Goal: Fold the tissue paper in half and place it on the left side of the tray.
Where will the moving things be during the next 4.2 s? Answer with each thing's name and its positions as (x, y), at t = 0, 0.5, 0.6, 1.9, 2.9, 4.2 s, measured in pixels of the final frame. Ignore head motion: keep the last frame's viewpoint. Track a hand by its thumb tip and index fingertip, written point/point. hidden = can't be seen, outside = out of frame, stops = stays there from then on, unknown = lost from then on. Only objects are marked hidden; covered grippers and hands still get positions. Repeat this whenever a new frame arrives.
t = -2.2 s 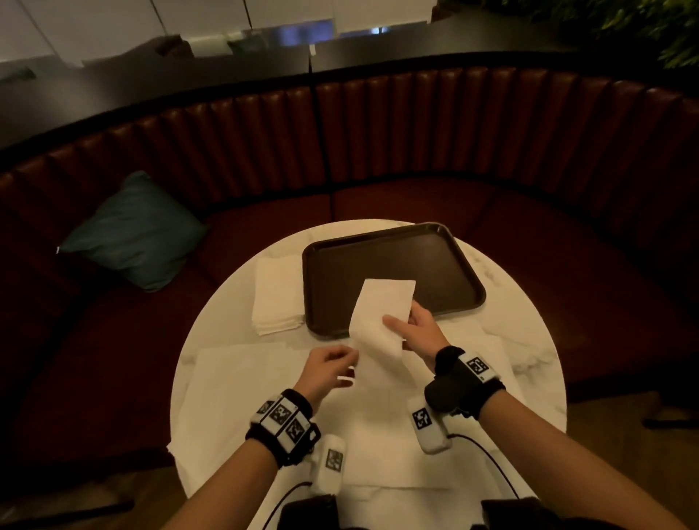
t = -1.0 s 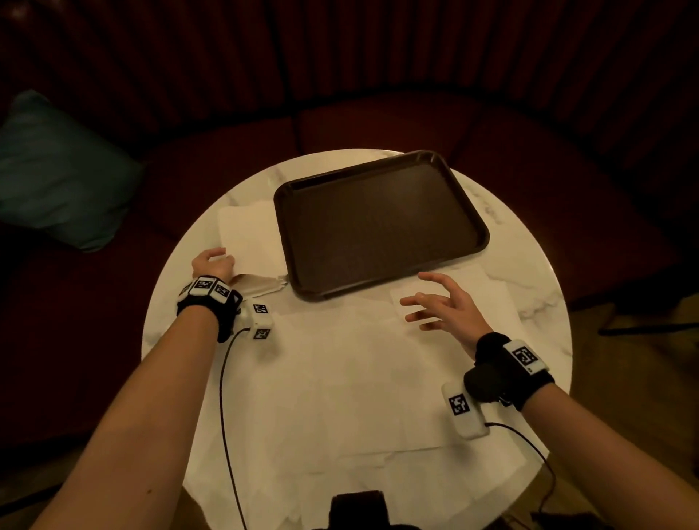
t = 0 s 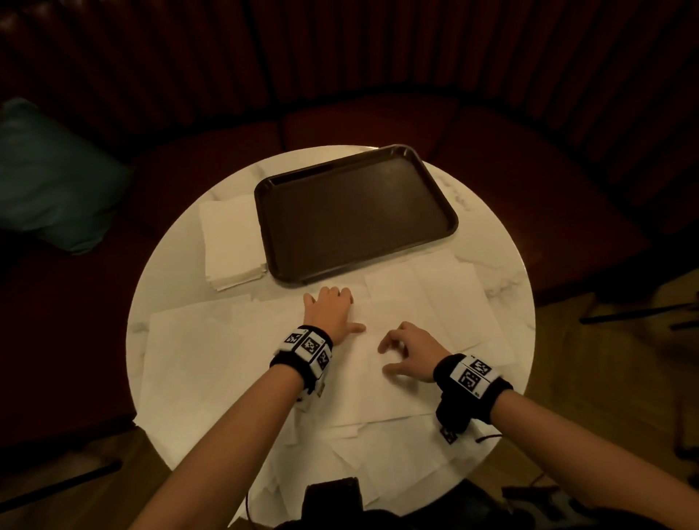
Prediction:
white tissue paper: (367, 361) (367, 361) (367, 361) (343, 307) (231, 227) (230, 238)
left hand: (367, 324)/(350, 301) (345, 306)/(342, 303) (342, 306)/(342, 306) (326, 301)/(349, 311) (217, 241)/(217, 220) (360, 323)/(350, 300)
right hand: (383, 367)/(381, 350) (383, 365)/(381, 348) (382, 364)/(382, 349) (337, 342)/(344, 309) (370, 280)/(383, 257) (385, 339)/(405, 325)

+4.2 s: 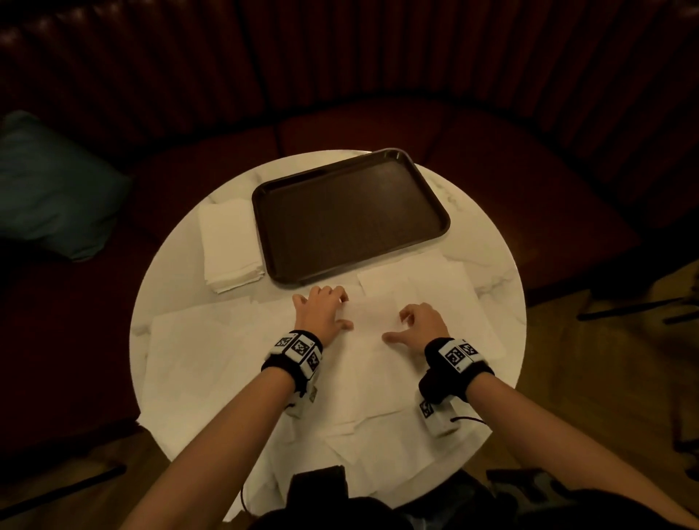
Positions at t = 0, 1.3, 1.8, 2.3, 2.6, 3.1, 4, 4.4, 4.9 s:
white tissue paper: (369, 355) (332, 292) (235, 221) (229, 236) (229, 239) (229, 239) (229, 239) (229, 239) hidden
white tissue paper: hidden hidden hidden hidden hidden (417, 313) (446, 305) (382, 305) (224, 219)
left hand: (356, 321)/(346, 299) (303, 293)/(294, 288) (217, 229)/(211, 221) (215, 236)/(204, 233) (262, 262)/(260, 251) (395, 315)/(373, 300) (432, 296)/(432, 290) (357, 291)/(345, 279) (211, 221)/(205, 203)
right hand: (381, 336)/(399, 322) (341, 290)/(342, 264) (342, 267)/(353, 243) (401, 268)/(414, 252) (419, 298)/(422, 284) (447, 319)/(479, 300) (458, 292)/(465, 285) (389, 288)/(386, 267) (364, 288)/(370, 268)

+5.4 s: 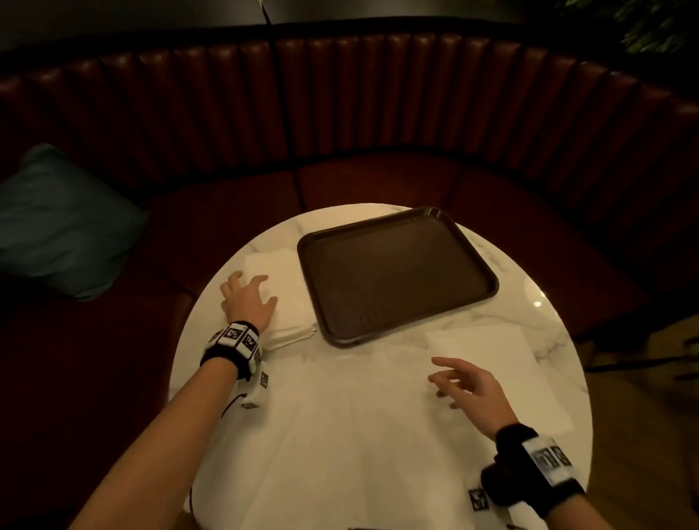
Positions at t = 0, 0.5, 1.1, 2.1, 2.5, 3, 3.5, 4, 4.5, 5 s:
white tissue paper: hidden (400, 472) (400, 472) (407, 466) (368, 407) (340, 386) (324, 338) (285, 296) (274, 289) (272, 299)
left hand: (275, 297)/(266, 281) (369, 424)/(342, 399) (350, 454)/(347, 444) (352, 391)/(353, 391) (349, 385)/(346, 372) (357, 385)/(343, 360) (335, 356)/(322, 331) (263, 272)/(270, 276) (252, 269)/(240, 268) (290, 425)/(262, 400)
right hand: (436, 378)/(432, 363) (417, 452)/(426, 440) (395, 434)/(404, 413) (419, 393)/(405, 358) (411, 358)/(408, 349) (354, 366)/(347, 367) (324, 377)/(306, 346) (329, 363)/(325, 306) (382, 362)/(378, 331) (347, 445)/(356, 409)

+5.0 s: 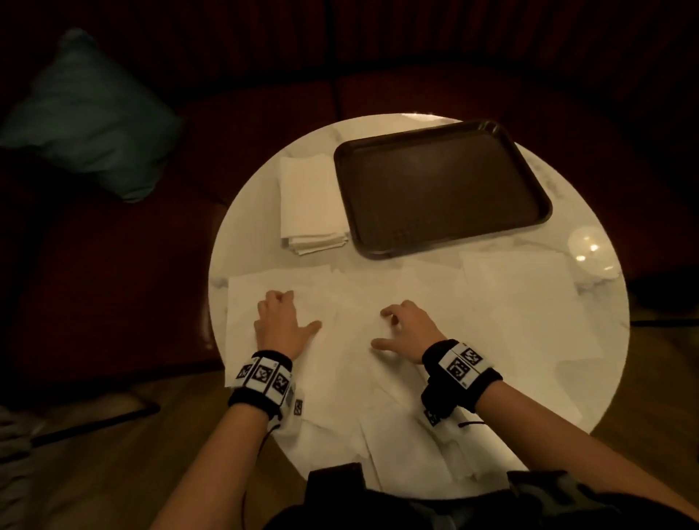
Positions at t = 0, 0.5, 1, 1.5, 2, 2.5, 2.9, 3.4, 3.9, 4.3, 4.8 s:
white tissue paper: (341, 352) (341, 352) (361, 288) (370, 202) (362, 187) (313, 170) (306, 192) stops
white tissue paper: hidden hidden hidden hidden hidden hidden hidden (337, 349) (343, 336) (374, 333) (330, 231)
left hand: (318, 321)/(293, 297) (319, 323)/(289, 314) (322, 259)/(298, 247) (347, 192)/(331, 179) (360, 217)/(356, 212) (311, 192)/(302, 167) (296, 207)/(276, 183) (325, 333)/(294, 300) (304, 298)/(305, 311) (341, 296)/(344, 288) (325, 221)/(318, 218)
right hand: (371, 342)/(382, 314) (367, 340)/(379, 332) (378, 242)/(354, 244) (409, 131)/(403, 130) (363, 201)/(377, 160) (396, 201)/(407, 171) (408, 293)/(406, 283) (356, 329)/(368, 292) (382, 297)/(370, 299) (391, 265)/(385, 280) (406, 245)/(410, 218)

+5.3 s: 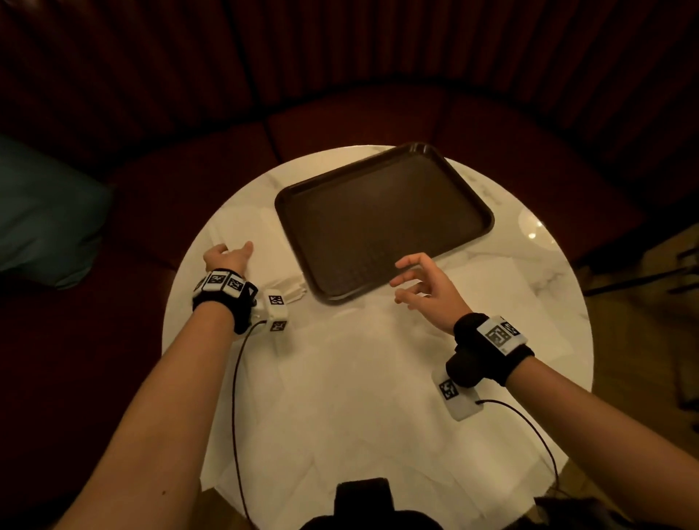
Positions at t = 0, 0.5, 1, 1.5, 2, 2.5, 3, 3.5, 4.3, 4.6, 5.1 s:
white tissue paper: hidden hidden (431, 392) (451, 379) (434, 289) (463, 220) (440, 257) (363, 251) (290, 285) (250, 234) (259, 255)
left hand: (248, 239)/(221, 248) (263, 281)/(253, 273) (430, 403)/(397, 367) (433, 365)/(432, 375) (414, 257)/(413, 263) (425, 237)/(381, 215) (383, 248)/(413, 239) (314, 245)/(279, 219) (270, 283)/(264, 271) (236, 244)/(225, 232) (245, 249)/(225, 230)
right hand: (396, 290)/(398, 268) (408, 335)/(403, 326) (460, 397)/(442, 344) (474, 413)/(448, 335) (498, 317)/(450, 252) (493, 214)/(451, 184) (477, 313)/(419, 234) (395, 291)/(375, 270) (297, 261)/(299, 250) (373, 257)/(376, 247) (511, 296)/(511, 288)

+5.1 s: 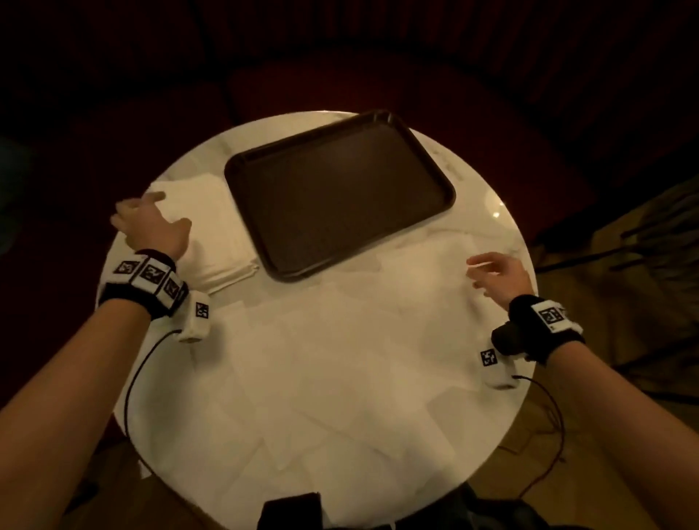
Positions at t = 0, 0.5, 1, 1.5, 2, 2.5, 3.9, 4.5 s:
white tissue paper: hidden (439, 329) (460, 325) (466, 282) (353, 239) (192, 222) (194, 235) (194, 235)
white tissue paper: hidden hidden hidden hidden hidden hidden (322, 254) (336, 262)
left hand: (186, 221)/(162, 199) (406, 305)/(392, 288) (413, 317)/(407, 304) (444, 278)/(442, 284) (349, 247)/(350, 248) (185, 224)/(182, 225) (298, 295)/(290, 253) (301, 277)/(321, 275)
right hand: (467, 273)/(467, 264) (469, 295)/(484, 271) (491, 284)/(491, 282) (483, 251)/(488, 237) (369, 283)/(368, 270) (330, 290)/(329, 286) (339, 258)/(319, 241) (340, 297)/(325, 258)

